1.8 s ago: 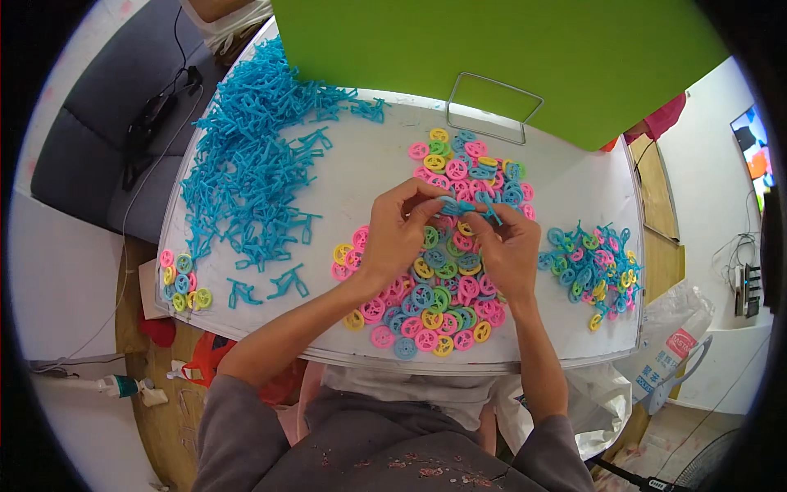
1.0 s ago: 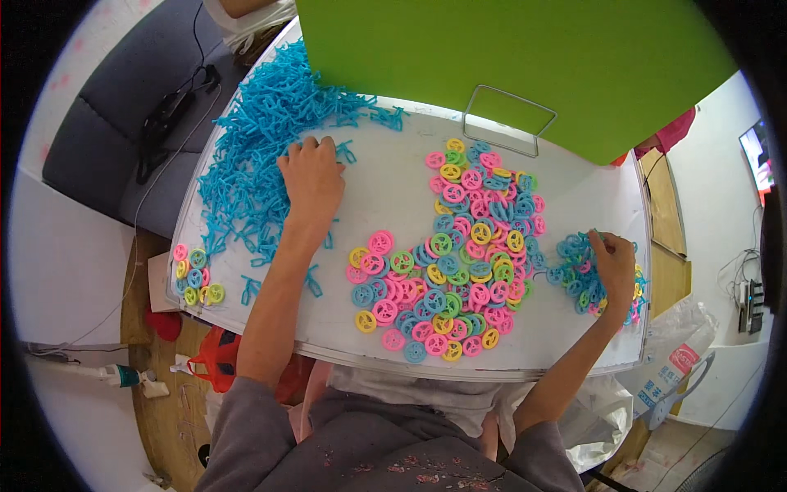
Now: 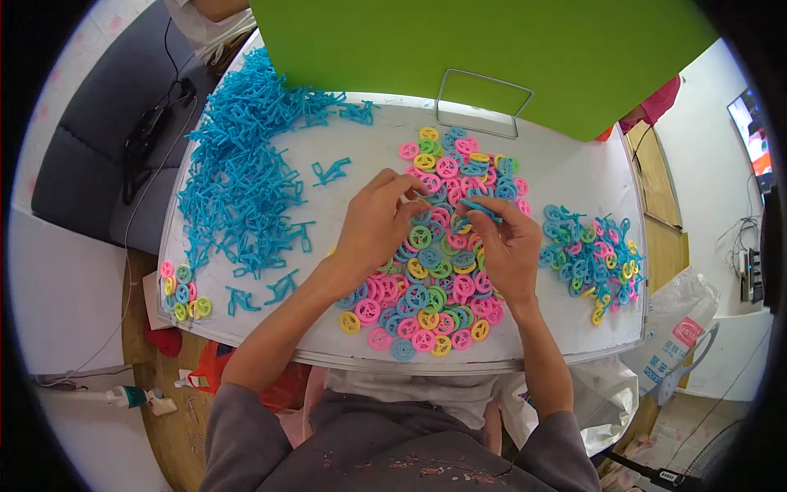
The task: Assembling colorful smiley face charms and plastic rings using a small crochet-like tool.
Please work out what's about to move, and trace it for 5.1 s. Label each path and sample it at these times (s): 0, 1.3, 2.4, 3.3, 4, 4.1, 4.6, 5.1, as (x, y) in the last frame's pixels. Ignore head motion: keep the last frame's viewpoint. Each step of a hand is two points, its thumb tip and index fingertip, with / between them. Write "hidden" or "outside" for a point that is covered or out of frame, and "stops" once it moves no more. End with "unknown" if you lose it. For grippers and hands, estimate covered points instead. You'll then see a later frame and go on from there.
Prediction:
blue plastic bicycle frame: (480, 209) (455, 222) (457, 220) (467, 225) (472, 218) (469, 218) (464, 218) (459, 216)
blue plastic wheel: hidden (436, 211) (440, 211) (506, 230) hidden hidden hidden hidden
left hand: (424, 211)/(423, 197) (429, 210)/(425, 209) (431, 208)/(430, 208) (449, 225)/(445, 213) (435, 205)/(437, 199) (431, 205)/(431, 202) (422, 202)/(422, 201) (430, 206)/(427, 206)
right hand: (471, 219)/(467, 202) (461, 227)/(458, 216) (453, 221)/(456, 212) (475, 233)/(472, 218) (479, 222)/(473, 207) (474, 223)/(468, 209) (466, 226)/(465, 212) (460, 226)/(460, 213)

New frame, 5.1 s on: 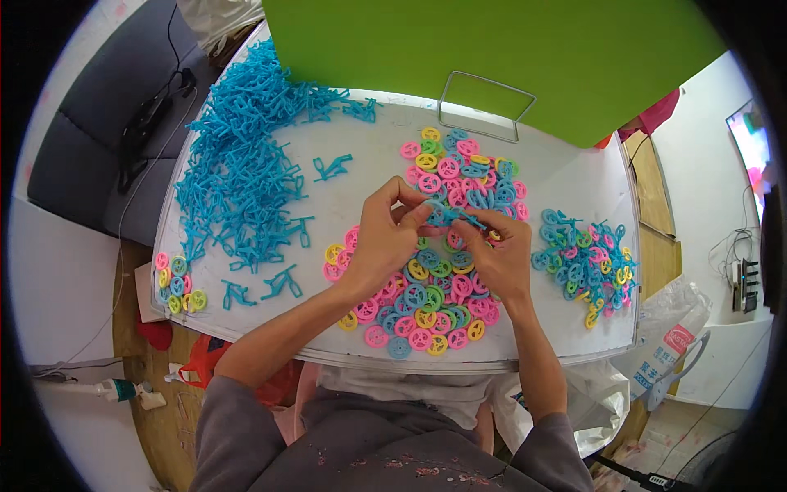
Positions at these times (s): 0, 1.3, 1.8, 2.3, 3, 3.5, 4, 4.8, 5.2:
blue plastic bicycle frame: (460, 216) (462, 211) (528, 190) hidden hidden hidden hidden hidden hidden
blue plastic wheel: (435, 213) (442, 205) (508, 190) hidden hidden hidden hidden hidden hidden
blue plastic bicycle frame: (332, 167) (332, 167) (369, 182) (416, 201) (482, 212) (470, 223) (475, 216) (484, 217) (478, 222)
left hand: (430, 206)/(428, 205) (428, 199)/(431, 195) (368, 163)/(364, 146) (423, 182)/(414, 166) (436, 211)/(428, 203) (439, 206)/(437, 208) (438, 209)/(441, 206) (444, 213)/(453, 191) (437, 220)/(456, 205)
right hand: (459, 227)/(460, 214) (464, 223)/(472, 210) (556, 191)/(546, 190) (554, 210)/(576, 175) (477, 218)/(478, 200) (462, 230)/(458, 212) (461, 224)/(460, 206) (474, 219)/(475, 205) (475, 226)/(472, 209)

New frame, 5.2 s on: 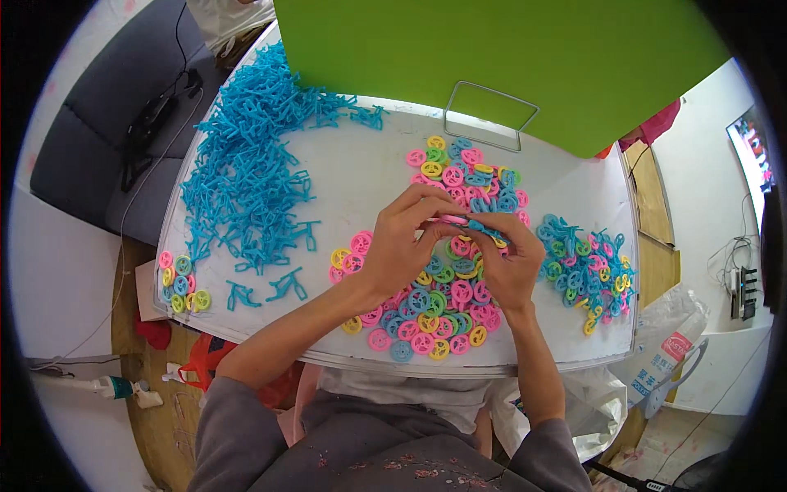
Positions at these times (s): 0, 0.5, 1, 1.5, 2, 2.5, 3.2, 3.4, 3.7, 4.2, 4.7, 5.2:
blue plastic bicycle frame: (482, 229) (480, 213) (500, 226) (483, 231) (477, 224) (482, 227) (484, 225) (479, 230) (480, 225) (469, 237) (461, 238) (459, 234)
left hand: (442, 227)/(461, 212) (451, 216)/(450, 216) (444, 224)/(442, 215) (450, 207)/(447, 209) (454, 216)/(453, 217) (457, 228)/(451, 220) (453, 215)/(456, 202) (451, 217)/(447, 211) (447, 218)/(446, 215) (450, 215)/(458, 201) (448, 214)/(453, 203) (444, 214)/(447, 204)
right hand: (478, 233)/(476, 216) (486, 225)/(486, 195) (486, 233)/(487, 219) (486, 234)/(485, 223) (481, 234)/(476, 212) (476, 235)/(486, 193) (476, 231)/(478, 216) (466, 235)/(470, 224) (462, 232)/(466, 223) (471, 230)/(478, 217) (464, 224)/(473, 223) (464, 223)/(473, 220)

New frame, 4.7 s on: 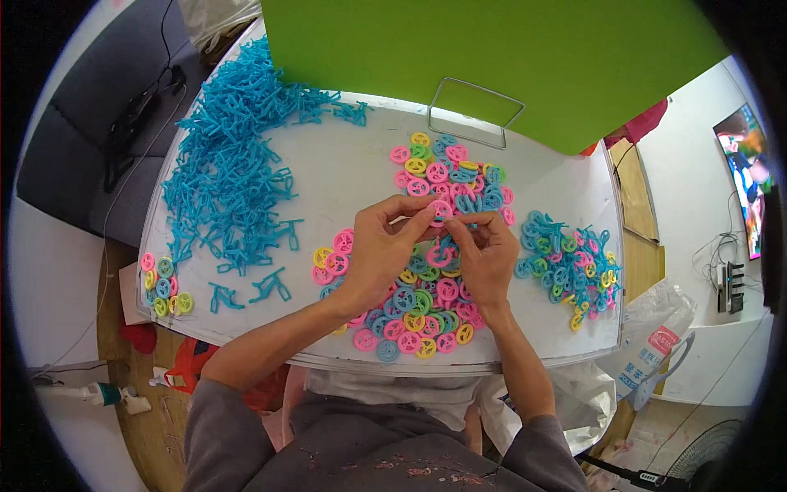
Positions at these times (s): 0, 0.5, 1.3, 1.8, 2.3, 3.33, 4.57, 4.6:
blue plastic bicycle frame: hidden hidden hidden hidden hidden (357, 130) (475, 195) (472, 197)
pile of colorful plastic wheels: (424, 257) (424, 257) (427, 253) (416, 252) (416, 252) (405, 249) stops
left hand: (433, 212)/(438, 200) (429, 211)/(432, 201) (460, 340)/(480, 314) (383, 182)/(395, 170) (296, 182)/(300, 166) (345, 137)/(351, 125) (436, 182)/(435, 176) (437, 184)/(436, 179)
right hand: (449, 222)/(458, 220) (449, 220)/(458, 218) (568, 246)/(583, 225) (447, 251)/(477, 213) (485, 187)/(487, 170) (465, 170)/(463, 167) (472, 196)/(471, 192) (467, 200)/(467, 198)

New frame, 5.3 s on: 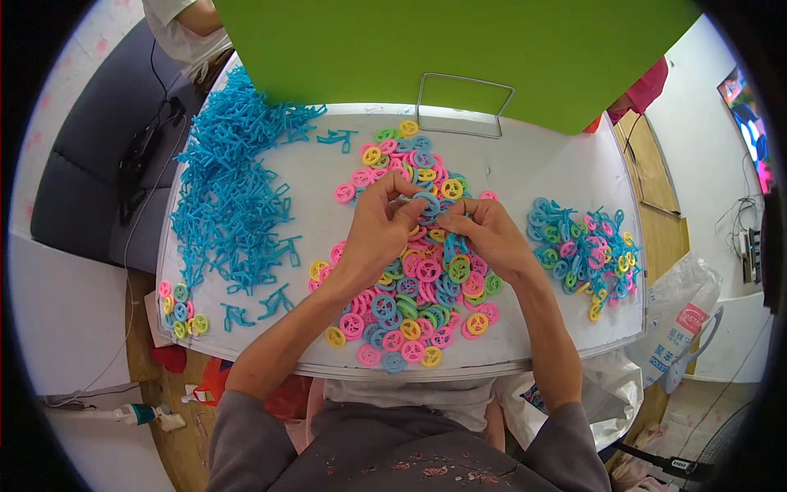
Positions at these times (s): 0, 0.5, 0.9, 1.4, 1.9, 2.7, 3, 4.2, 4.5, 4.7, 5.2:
blue plastic bicycle frame: (449, 230) (450, 230) (442, 208) (449, 199) (454, 206) (442, 220) (442, 220) (452, 210) (461, 200) (460, 205) (459, 208)
blue plastic wheel: hidden hidden hidden hidden hidden hidden hidden hidden hidden (403, 194) (424, 208)
left hand: (420, 203)/(419, 198) (426, 205)/(425, 201) (418, 190)/(423, 183) (423, 192)/(423, 178) (424, 193)/(432, 185) (413, 194)/(421, 196) (419, 200)/(424, 200) (380, 170)/(377, 160) (389, 204)/(387, 195) (400, 193)/(396, 189) (421, 194)/(429, 189)
right hand: (441, 220)/(443, 229) (446, 212)/(442, 225) (451, 209)/(451, 181) (454, 205)/(456, 187) (449, 212)/(450, 197) (438, 211)/(441, 206) (439, 215)/(444, 210) (455, 217)/(449, 202) (457, 209)/(458, 196) (457, 211)/(457, 197) (464, 216)/(458, 199)

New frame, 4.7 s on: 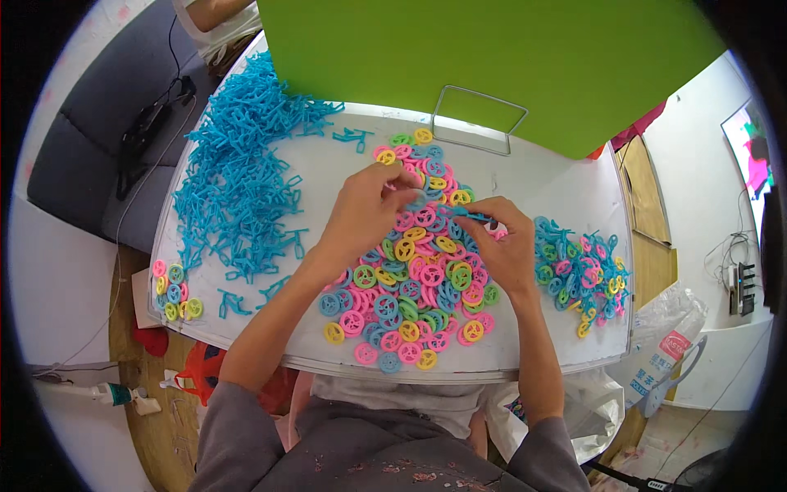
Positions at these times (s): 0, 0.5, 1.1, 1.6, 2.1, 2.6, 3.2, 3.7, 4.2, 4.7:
blue plastic wheel: (414, 199) (434, 215) (428, 213) (439, 217) (441, 217) (450, 211) hidden hidden hidden hidden
blue plastic bicycle frame: hidden hidden hidden hidden hidden hidden hidden (434, 227) (447, 217) (451, 220)
left hand: (412, 197)/(408, 193) (433, 201)/(441, 197) (418, 205)/(428, 201) (426, 209)/(431, 205) (425, 210)/(428, 204) (428, 197)/(432, 182) (304, 179)/(301, 173) (430, 194)/(429, 198) (406, 211)/(404, 198) (429, 201)/(430, 202)
right hand: (465, 221)/(466, 207) (470, 226)/(466, 209) (466, 237)/(458, 221) (456, 229)/(454, 220) (456, 225)/(457, 218) (474, 215)/(475, 205) (551, 220)/(554, 204) (430, 244)/(440, 208) (445, 224)/(448, 206) (448, 226)/(445, 210)

